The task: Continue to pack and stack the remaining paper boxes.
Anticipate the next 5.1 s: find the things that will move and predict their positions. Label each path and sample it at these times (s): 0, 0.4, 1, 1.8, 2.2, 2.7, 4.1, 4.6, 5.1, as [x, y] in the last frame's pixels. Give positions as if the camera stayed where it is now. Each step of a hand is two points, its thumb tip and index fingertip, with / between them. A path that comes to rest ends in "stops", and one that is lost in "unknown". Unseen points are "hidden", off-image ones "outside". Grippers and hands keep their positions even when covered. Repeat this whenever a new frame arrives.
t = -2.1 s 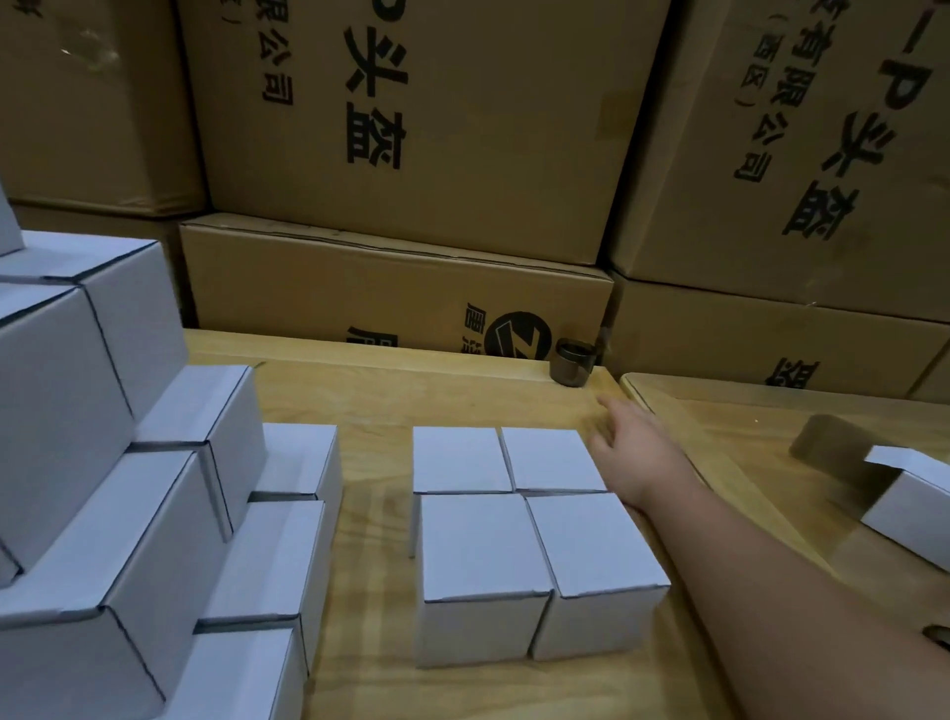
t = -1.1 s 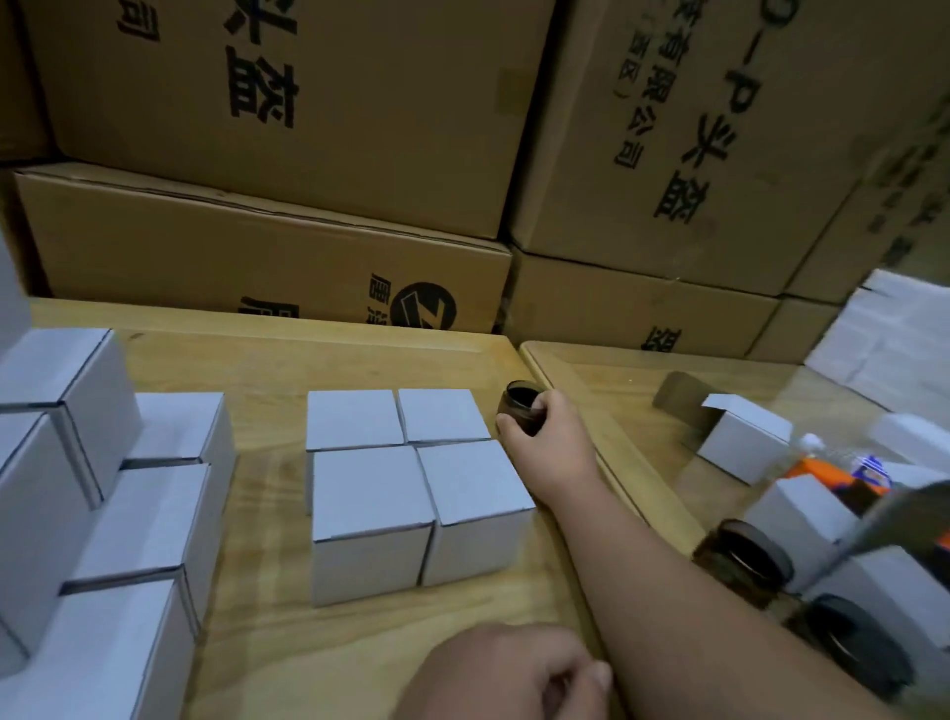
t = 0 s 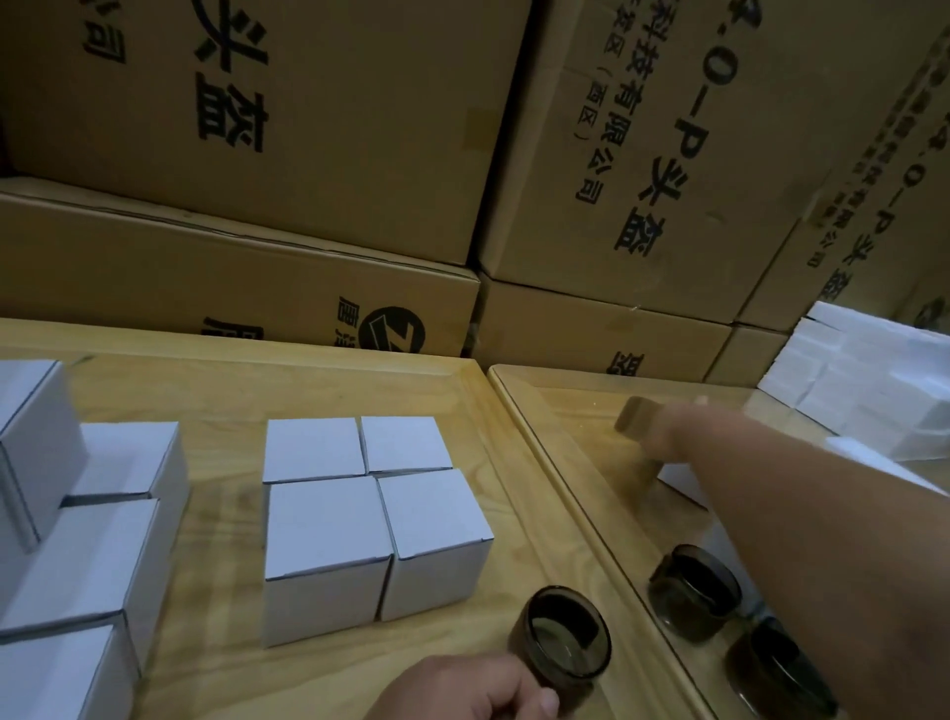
smoky glass cup with brown sleeve: [560, 643] [560, 643] [560, 643] [552, 641] [560, 618] [645, 545] [584, 577] [545, 591] [527, 613]
small white paper box: [683, 472] [675, 397] [558, 511] [479, 617] [508, 637] [549, 676] [536, 678] [528, 684] [538, 684]
left hand: [572, 698]/outside [557, 701]/[528, 705] [528, 690]/[493, 572] [524, 694]/[431, 548] [539, 709]/[464, 544] outside/[503, 558] outside/[500, 586] outside/[496, 591] outside/[500, 573]
right hand: [650, 443]/[667, 422] [658, 431]/[677, 434] [628, 588]/[617, 494] [545, 672]/[525, 570] [539, 667]/[538, 563] [684, 535]/[641, 529] [587, 664]/[647, 563] [545, 669]/[556, 674] [530, 683]/[531, 697]

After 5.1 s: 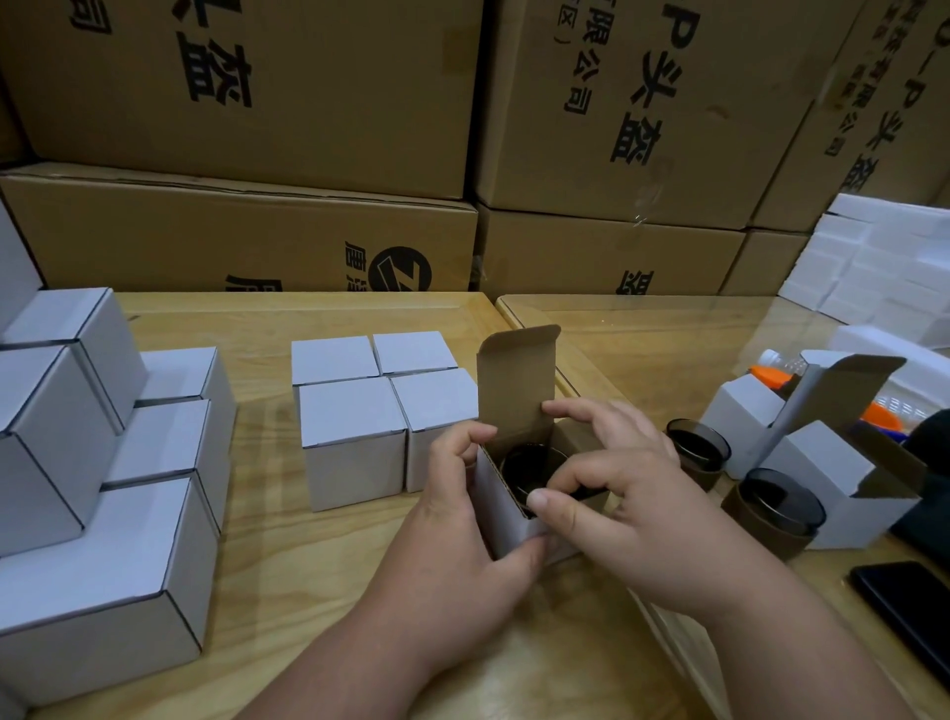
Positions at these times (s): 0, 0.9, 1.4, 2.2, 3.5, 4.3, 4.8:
small white paper box: [531, 502] [541, 499] [542, 500] [541, 503] [404, 314] [391, 333] [391, 333]
left hand: [571, 538]/[496, 426] [549, 533]/[539, 472] [551, 532]/[540, 461] [535, 508]/[524, 454] [538, 529]/[551, 504] [537, 526]/[546, 511] [533, 564]/[543, 555]
right hand: [526, 504]/[529, 519] [572, 473]/[563, 394] [576, 441]/[568, 437] [555, 501]/[569, 467] [446, 324]/[455, 283] [541, 433]/[531, 434] [565, 558]/[560, 558]

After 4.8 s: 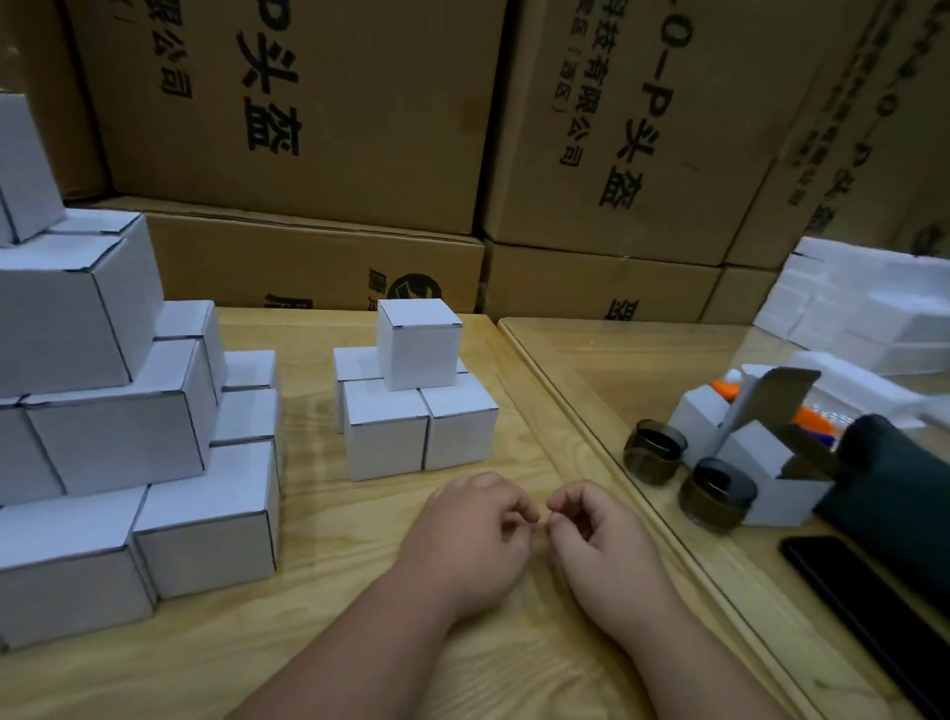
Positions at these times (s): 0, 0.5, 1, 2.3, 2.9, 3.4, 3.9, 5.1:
smoky glass cup with brown sleeve: [717, 494] [710, 483] [715, 488] [596, 490] [512, 528] [538, 492] [585, 470] [500, 503]
small white paper box: [773, 475] [773, 475] [773, 475] [556, 465] [466, 476] [451, 485] [469, 492] [484, 515]
left hand: [526, 521]/[535, 516] [531, 578]/[521, 513] [531, 577]/[521, 520] [548, 594]/[518, 474] [504, 556]/[458, 435] [493, 531]/[438, 464] [497, 542]/[491, 481] [513, 563]/[474, 477]
right hand: [552, 520]/[548, 517] [686, 492]/[738, 460] [682, 494]/[712, 482] [618, 503]/[610, 508] [549, 518]/[499, 518] [566, 481]/[509, 469] [601, 474]/[600, 457] [506, 523]/[494, 542]

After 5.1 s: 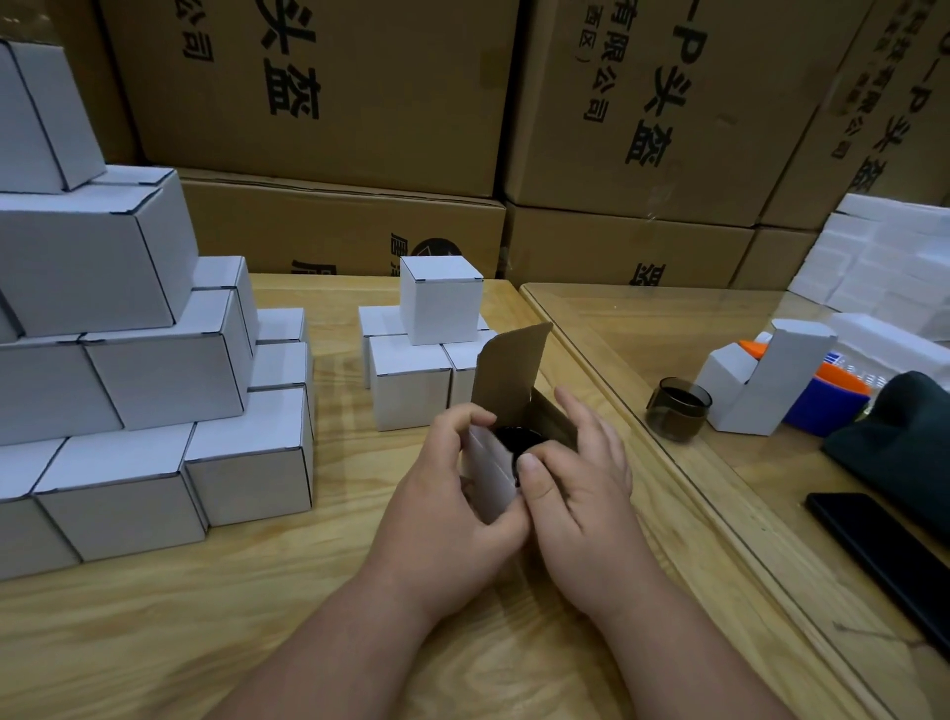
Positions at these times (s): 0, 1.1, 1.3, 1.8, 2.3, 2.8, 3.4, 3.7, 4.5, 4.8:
small white paper box: [505, 463] [528, 466] [520, 466] [520, 468] [506, 462] [571, 400] [588, 373] stops
smoky glass cup with brown sleeve: [677, 408] [677, 408] [677, 408] [677, 408] [677, 408] [677, 408] [675, 405] [688, 383] [728, 335] [771, 306]
small white paper box: [745, 386] [745, 386] [745, 386] [745, 386] [745, 386] [745, 386] [745, 386] [745, 386] [740, 415] [749, 404]
left hand: [532, 498]/[495, 418] [516, 472]/[493, 430] [505, 449]/[479, 410] [500, 472]/[507, 452] [496, 469]/[506, 463] [493, 473]/[496, 437] [490, 480]/[503, 458] [500, 478]/[512, 455] [497, 484]/[506, 457] [500, 486]/[508, 444]
right hand: [525, 461]/[514, 482] [559, 431]/[546, 401] [546, 449]/[544, 413] [548, 465]/[546, 451] [518, 500]/[536, 454] [584, 411]/[605, 386] [657, 415]/[692, 394] [678, 395]/[697, 396] [723, 351]/[744, 343] [762, 319]/[789, 321]

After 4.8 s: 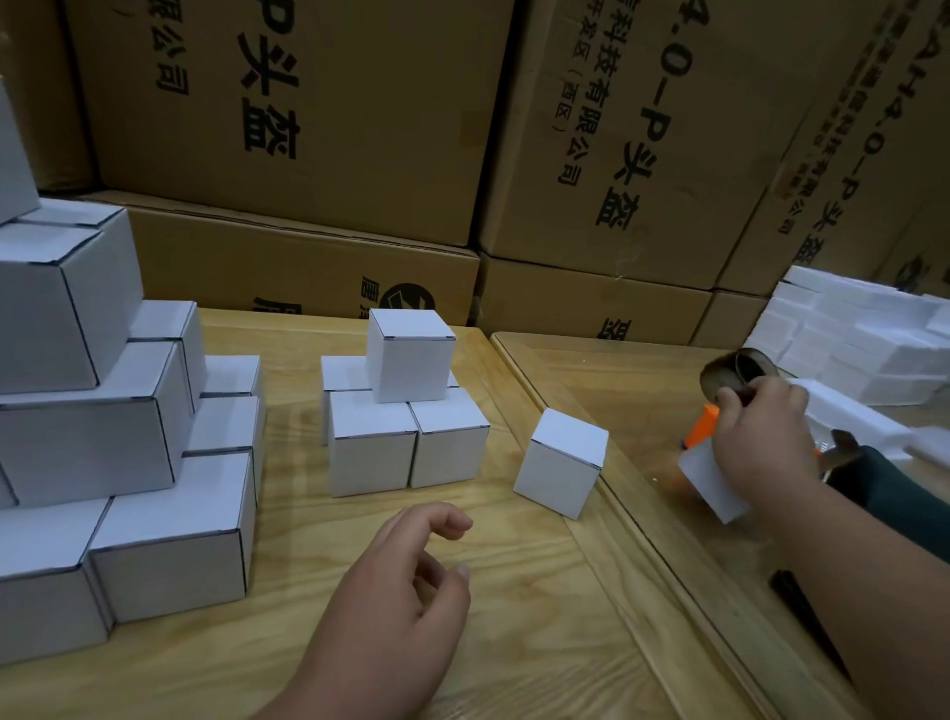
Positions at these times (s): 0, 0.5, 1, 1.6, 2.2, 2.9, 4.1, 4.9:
smoky glass cup with brown sleeve: [736, 379] [581, 393] [638, 416] [522, 483] [566, 450] [583, 476] [501, 475] [469, 493]
small white paper box: [718, 478] [583, 549] [473, 560] [475, 556] [478, 550] [467, 552] [470, 549] [463, 545]
left hand: [464, 572]/[476, 529] [469, 556]/[457, 477] [484, 577]/[409, 448] [517, 597]/[470, 446] [493, 589]/[486, 470] [490, 548]/[449, 464] [483, 538]/[418, 473] [486, 543]/[419, 468]
right hand: [728, 390]/[752, 392] [613, 431]/[590, 414] [660, 439]/[618, 411] [547, 484]/[510, 497] [577, 467]/[544, 469] [620, 453]/[571, 455] [467, 506]/[498, 511] [466, 514]/[462, 506]

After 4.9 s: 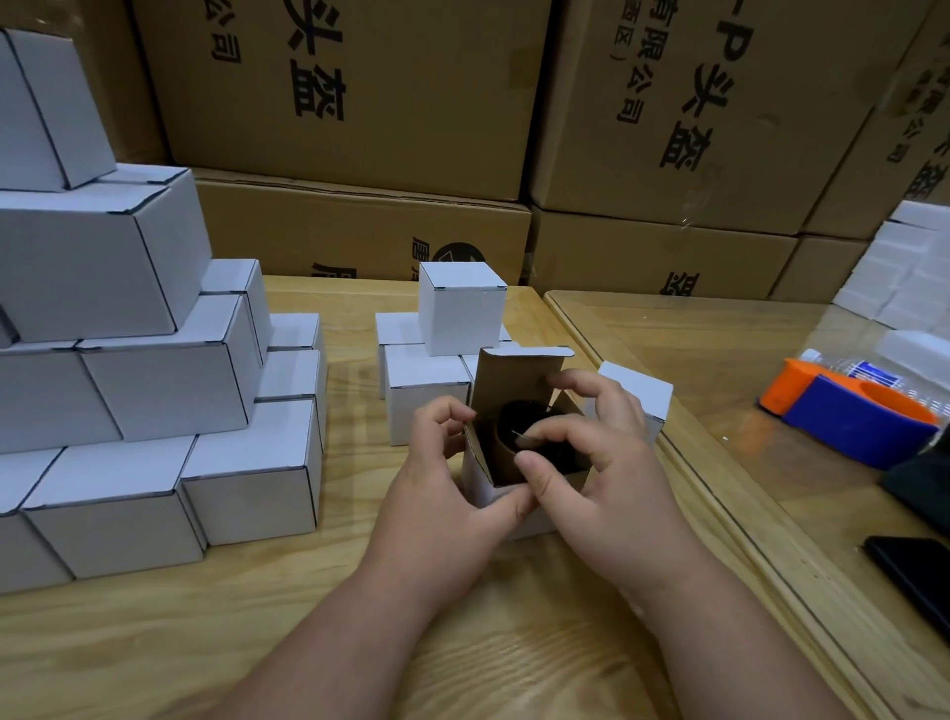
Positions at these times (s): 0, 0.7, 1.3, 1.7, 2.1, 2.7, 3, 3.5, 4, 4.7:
small white paper box: [635, 398] [635, 398] [635, 398] [635, 398] [635, 398] [635, 398] [635, 398] [635, 398] [617, 418] [555, 454]
small white paper box: [517, 475] [529, 471] [519, 471] [520, 472] [518, 476] [514, 475] [514, 476] [513, 474] [510, 468] [462, 456]
left hand: [541, 488]/[472, 415] [546, 497]/[487, 400] [540, 484]/[527, 442] [533, 484]/[528, 434] [513, 457]/[479, 447] [507, 467]/[509, 453] [507, 463]/[515, 459] [524, 478]/[513, 475] [529, 493]/[492, 433] [481, 466]/[463, 425]
right hand: [520, 460]/[516, 451] [597, 406]/[593, 372] [556, 419]/[541, 391] [559, 424]/[541, 409] [546, 432]/[547, 419] [537, 466]/[551, 453] [538, 467]/[545, 456] [531, 467]/[538, 460] [617, 422]/[644, 382] [563, 475]/[579, 405]

